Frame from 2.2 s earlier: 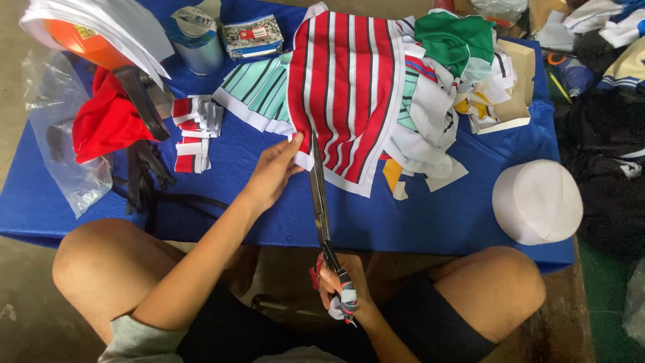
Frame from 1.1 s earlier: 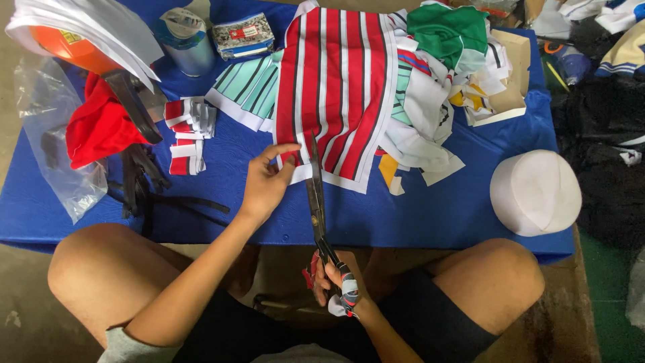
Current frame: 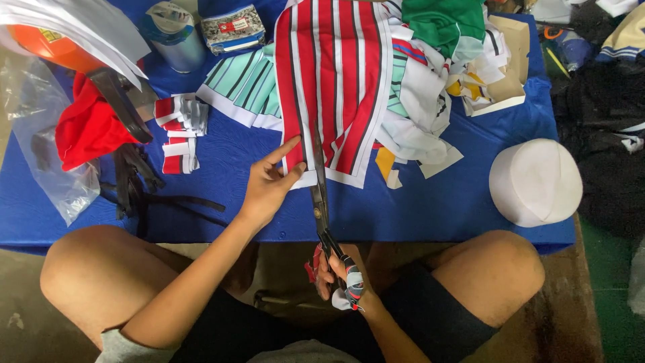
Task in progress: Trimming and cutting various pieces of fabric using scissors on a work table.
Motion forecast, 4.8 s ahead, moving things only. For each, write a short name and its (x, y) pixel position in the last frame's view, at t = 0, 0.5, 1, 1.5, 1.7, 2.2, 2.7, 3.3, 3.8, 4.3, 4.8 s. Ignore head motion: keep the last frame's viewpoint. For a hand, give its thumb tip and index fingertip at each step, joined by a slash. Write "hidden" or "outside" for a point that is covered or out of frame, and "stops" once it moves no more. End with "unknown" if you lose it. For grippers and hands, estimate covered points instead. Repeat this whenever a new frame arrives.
red fabric with white and black stripes: (333, 88) (333, 87) (333, 88) (332, 88) (332, 90) (328, 89) (327, 89) (326, 90) (326, 90) (324, 91) (319, 92)
left hand: (303, 166)/(298, 137) (305, 167)/(299, 138) (304, 168)/(298, 138) (284, 136)/(278, 130) (300, 142)/(305, 158) (292, 153)/(295, 168) (295, 157)/(300, 154) (294, 158)/(301, 152) (295, 158)/(302, 159) (292, 137)/(298, 146) (288, 151)/(291, 154)
right hand: (331, 259)/(324, 271) (330, 257)/(325, 272) (322, 254)/(327, 272) (323, 259)/(328, 272) (339, 269)/(341, 283) (325, 264)/(321, 275) (328, 264)/(322, 273) (321, 261)/(325, 275) (312, 261)/(319, 273) (319, 259)/(318, 271) (322, 267)/(319, 277)

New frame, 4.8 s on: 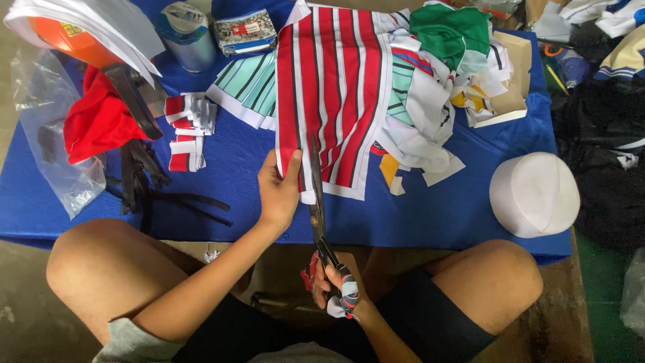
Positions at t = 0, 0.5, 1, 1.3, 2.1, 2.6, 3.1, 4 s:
left hand: (297, 153)/(299, 157) (299, 156)/(302, 160) (300, 157)/(302, 163) (301, 157)/(303, 159) (297, 140)/(302, 152) (298, 150)/(300, 157) (299, 154)/(303, 158) (301, 155)/(304, 145)

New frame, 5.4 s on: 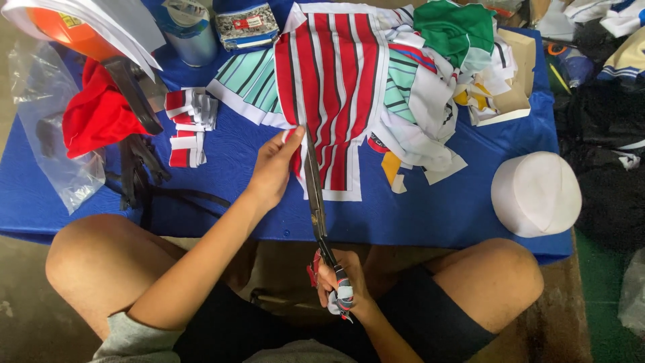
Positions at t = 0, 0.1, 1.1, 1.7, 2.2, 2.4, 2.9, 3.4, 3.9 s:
left hand: (301, 130)/(310, 132) (296, 133)/(297, 139) (303, 152)/(304, 161) (309, 161)/(313, 161) (309, 161)/(313, 163) (308, 161)/(313, 157) (310, 161)/(314, 149) (311, 162)/(316, 155) (311, 162)/(312, 145)
right hand: (313, 268)/(328, 283) (317, 268)/(328, 281) (333, 269)/(321, 277) (335, 267)/(321, 276) (332, 268)/(323, 275) (332, 266)/(323, 274) (326, 264)/(324, 280) (335, 268)/(327, 277) (328, 264)/(328, 278)

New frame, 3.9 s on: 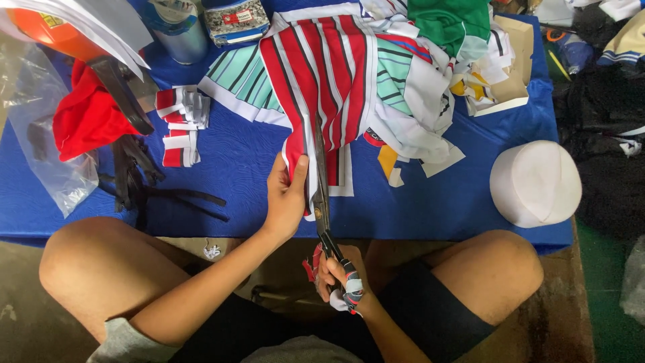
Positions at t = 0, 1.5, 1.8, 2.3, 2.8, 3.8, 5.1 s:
left hand: (303, 159)/(305, 141) (288, 143)/(297, 146) (288, 145)/(297, 149) (291, 150)/(299, 153) (290, 151)/(299, 149) (284, 144)/(291, 148) (289, 151)/(297, 148)

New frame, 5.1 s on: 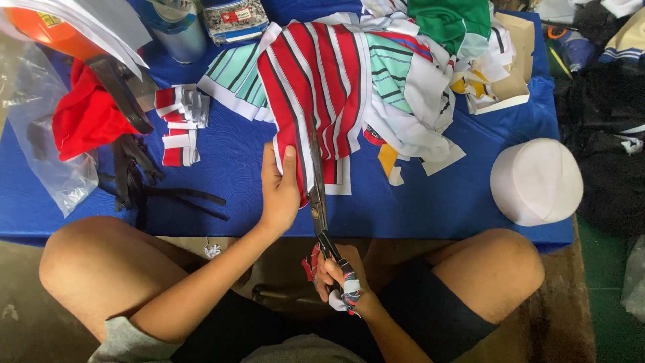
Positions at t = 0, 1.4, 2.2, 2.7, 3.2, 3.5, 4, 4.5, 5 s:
left hand: (288, 150)/(296, 147) (287, 150)/(292, 151) (287, 150)/(292, 151) (289, 151)/(292, 150) (287, 142)/(303, 130) (288, 127)/(292, 132) (292, 150)/(299, 153) (292, 154)/(299, 150) (292, 154)/(298, 145)

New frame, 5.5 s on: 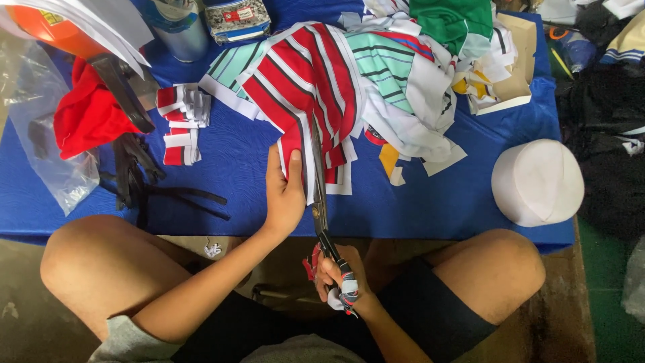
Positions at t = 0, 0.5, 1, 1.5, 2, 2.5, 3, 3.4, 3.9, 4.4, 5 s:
left hand: (294, 154)/(299, 144) (294, 154)/(301, 147) (288, 133)/(292, 135) (289, 147)/(294, 142) (290, 150)/(295, 147) (290, 151)/(294, 147) (289, 151)/(293, 144) (290, 150)/(296, 148) (289, 140)/(290, 124) (290, 144)/(294, 165) (292, 135)/(290, 154)

